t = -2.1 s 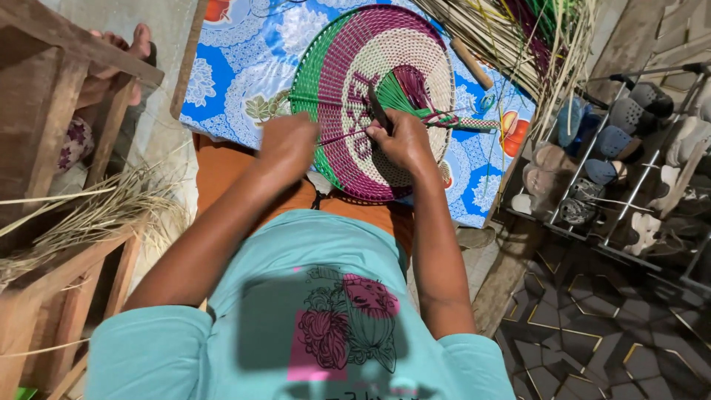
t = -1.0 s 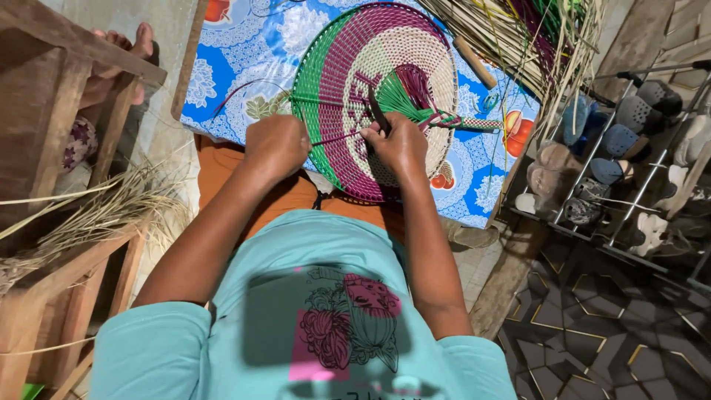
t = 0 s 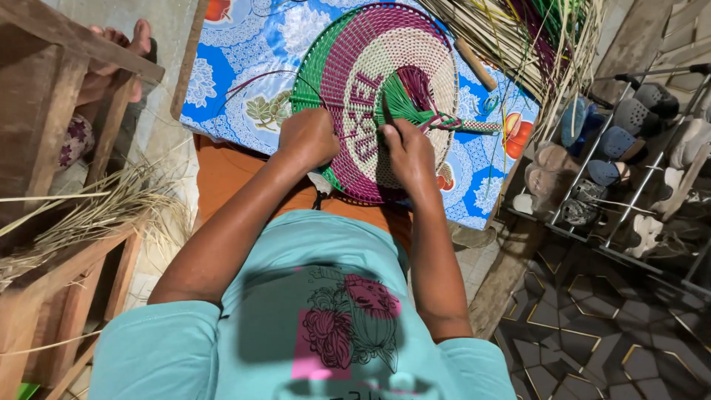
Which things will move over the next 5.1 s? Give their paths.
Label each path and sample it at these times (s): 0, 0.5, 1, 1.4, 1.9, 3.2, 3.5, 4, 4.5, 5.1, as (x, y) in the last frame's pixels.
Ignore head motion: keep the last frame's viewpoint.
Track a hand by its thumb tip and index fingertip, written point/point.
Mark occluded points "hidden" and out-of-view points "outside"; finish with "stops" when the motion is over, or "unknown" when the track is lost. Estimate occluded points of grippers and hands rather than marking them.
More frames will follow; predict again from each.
dark-bladed knife: (390, 122) (393, 162) (367, 166) (365, 164) (359, 162) (426, 121) (423, 120) (428, 114) stops
thin purple straw strand: (336, 136) (341, 139) (341, 138) (342, 138) (344, 136) (436, 94) (434, 90) (429, 80) (426, 76) (425, 73)
left hand: (333, 141)/(326, 142) (335, 142)/(326, 143) (337, 143)/(326, 141) (341, 146)/(328, 140) (341, 148)/(337, 149) (345, 137)/(365, 130) (344, 138)/(368, 129) (346, 137)/(367, 130) (349, 138)/(364, 134) (351, 140)/(361, 136)
right hand: (387, 128)/(381, 133) (402, 166)/(383, 141) (378, 174)/(362, 148) (376, 173)/(362, 150) (370, 166)/(360, 148) (409, 129)/(420, 139) (408, 129)/(420, 139) (412, 125)/(424, 130) (410, 124)/(419, 129) (407, 125)/(416, 128)

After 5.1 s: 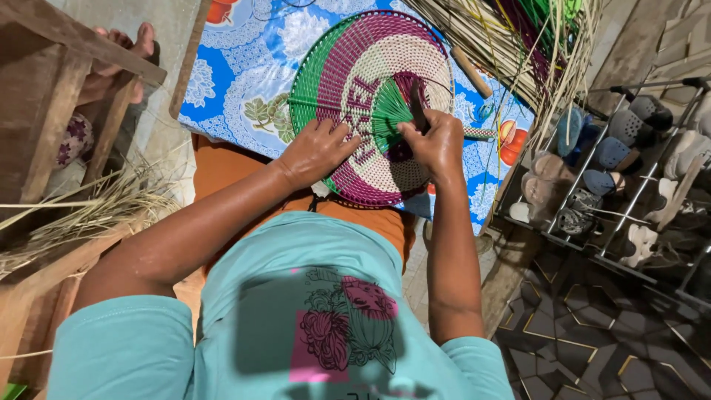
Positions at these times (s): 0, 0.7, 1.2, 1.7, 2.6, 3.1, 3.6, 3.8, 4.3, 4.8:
dark-bladed knife: (420, 117) (404, 112) (384, 119) (384, 117) (385, 118) (386, 119) (391, 119) (395, 125) (393, 125) (411, 127)
thin purple straw strand: (420, 78) (410, 85) (354, 136) (348, 137) (349, 136) (315, 141) (359, 135) (358, 137) (333, 145) (331, 146)
left hand: (346, 142)/(356, 138) (344, 138)/(345, 131) (325, 138)/(325, 144) (338, 140)/(335, 147) (338, 137)/(329, 129) (278, 143)/(275, 144) (357, 142)/(347, 141) (356, 145)/(346, 145) (320, 149)/(308, 147) (315, 150)/(306, 147)
right hand: (401, 128)/(410, 131) (384, 129)/(399, 132) (377, 130)/(387, 133) (373, 134)/(386, 136) (373, 136)/(382, 136) (376, 135)/(382, 134) (378, 132)/(387, 136) (381, 139)/(385, 139) (381, 137)/(387, 137) (415, 132)/(405, 131)

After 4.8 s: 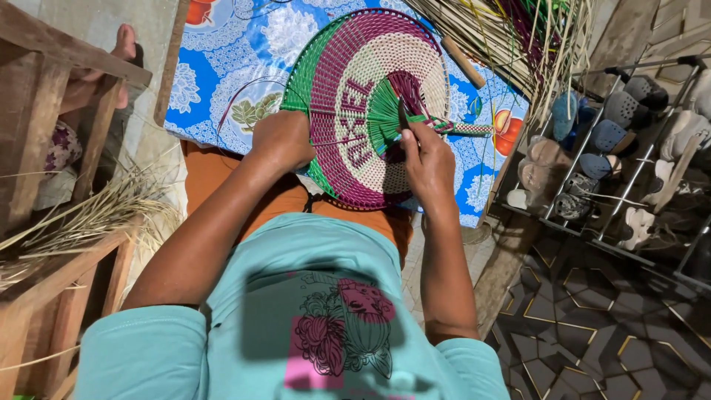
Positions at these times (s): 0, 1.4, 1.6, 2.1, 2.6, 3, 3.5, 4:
dark-bladed knife: (404, 124) (375, 164) (372, 165) (387, 147) (424, 126) (419, 123) (426, 115) (423, 110)
thin purple straw strand: (324, 144) (354, 138) (357, 134) (342, 140) (435, 119) (429, 97) (426, 88) (411, 74)
left hand: (308, 149)/(299, 147) (346, 146)/(340, 144) (350, 142)/(347, 142) (336, 144)/(331, 153) (345, 134)/(347, 132) (340, 140)/(357, 133) stops
right hand: (409, 129)/(399, 129) (383, 178)/(369, 151) (380, 167)/(366, 150) (366, 164)/(370, 148) (398, 136)/(416, 142) (398, 133)/(412, 139) (401, 127)/(416, 133) (399, 124)/(410, 129)

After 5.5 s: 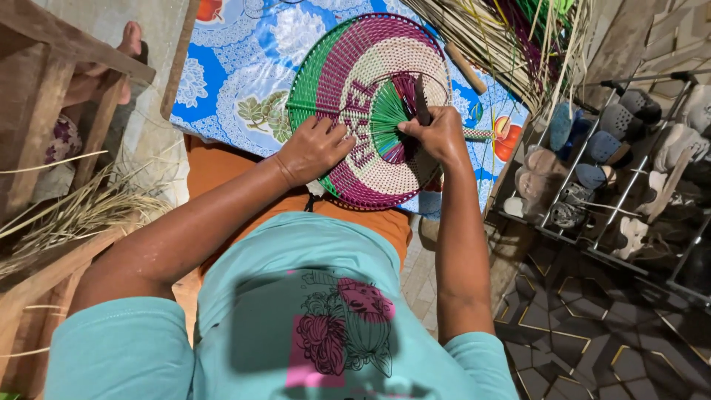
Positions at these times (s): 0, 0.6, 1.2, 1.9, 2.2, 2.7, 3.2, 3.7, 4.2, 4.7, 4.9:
dark-bladed knife: (422, 109) (422, 110) (389, 118) (425, 113) (424, 112) (423, 111) (385, 118) stops
thin purple straw strand: (409, 73) (408, 75) (398, 73) (408, 77) (409, 75) (409, 74) (399, 71) (333, 142) (352, 137) (309, 148) (328, 143)
left hand: (348, 139)/(351, 139) (348, 140)/(350, 138) (345, 136)/(343, 133) (343, 138)/(350, 138) (344, 138)/(349, 139) (344, 138)/(351, 138) (346, 136)/(343, 134) (308, 150)/(308, 149) (342, 148)/(336, 152) (164, 169)/(167, 185) (276, 140)/(275, 138)
right hand: (399, 129)/(409, 129) (400, 130)/(412, 130) (372, 133)/(385, 134) (403, 123)/(411, 128) (403, 124)/(412, 128) (402, 126)/(411, 131) (370, 134)/(382, 135) (379, 134)/(388, 135) (378, 134)/(387, 133) (375, 130)/(389, 122) (364, 138)/(385, 138)

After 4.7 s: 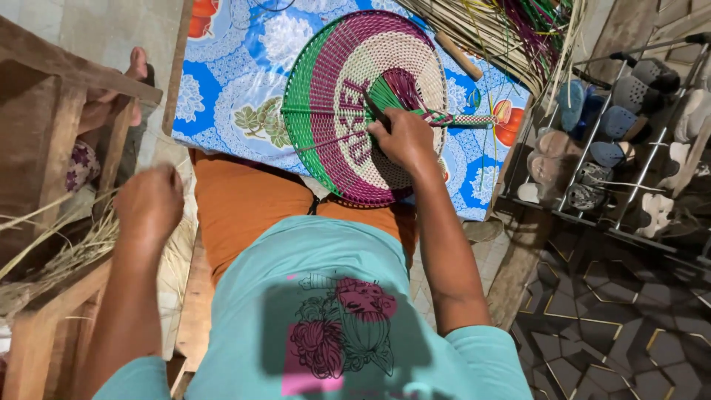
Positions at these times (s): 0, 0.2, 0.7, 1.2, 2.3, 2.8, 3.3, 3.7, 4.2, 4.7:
dark-bladed knife: (379, 114) (378, 110) (382, 114) (380, 114) (388, 106) (405, 124) (380, 158) (376, 158) (378, 159) (391, 161)
thin purple straw strand: (306, 148) (322, 140) (349, 131) (333, 141) (330, 138) (331, 138) (342, 135) (354, 131) (360, 130) (353, 173)
left hand: (167, 178)/(171, 194) (270, 142)/(269, 140) (342, 141)/(335, 139) (326, 158)/(310, 157) (314, 142)/(306, 142) (310, 143)/(306, 143) (329, 143)/(323, 139) (344, 139)/(339, 136) (355, 140)/(353, 141) (343, 174)/(352, 181)
right hand: (369, 124)/(384, 115) (359, 133)/(380, 132) (374, 129)/(380, 131) (364, 131)/(378, 130) (385, 115)/(387, 117) (409, 133)/(402, 136) (387, 167)/(370, 141) (385, 166)/(369, 144) (375, 153)/(368, 149) (366, 174)/(378, 169)

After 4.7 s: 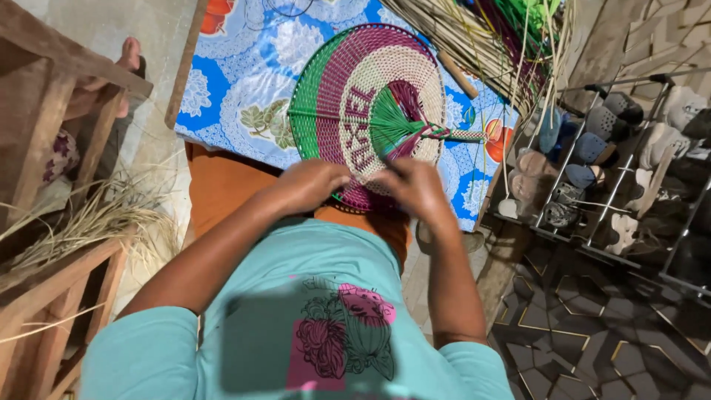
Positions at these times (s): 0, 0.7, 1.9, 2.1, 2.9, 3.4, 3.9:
dark-bladed knife: (393, 168) (408, 140) (413, 124) (412, 124) (411, 109) (416, 116) (374, 121)
thin purple straw strand: (355, 178) (355, 161) (398, 135) (398, 135) (391, 125) (392, 129) (350, 135)
left hand: (346, 179)/(354, 186) (345, 157)/(328, 177) (335, 139)/(351, 134) (334, 142)/(350, 136) (335, 142)/(351, 135) (338, 143)/(346, 138) (332, 142)/(326, 138)
right hand: (370, 179)/(380, 175) (375, 154)/(389, 158) (393, 138)/(402, 140) (393, 138)/(402, 141) (391, 129)/(400, 128) (393, 133)/(405, 134) (361, 136)/(372, 137)

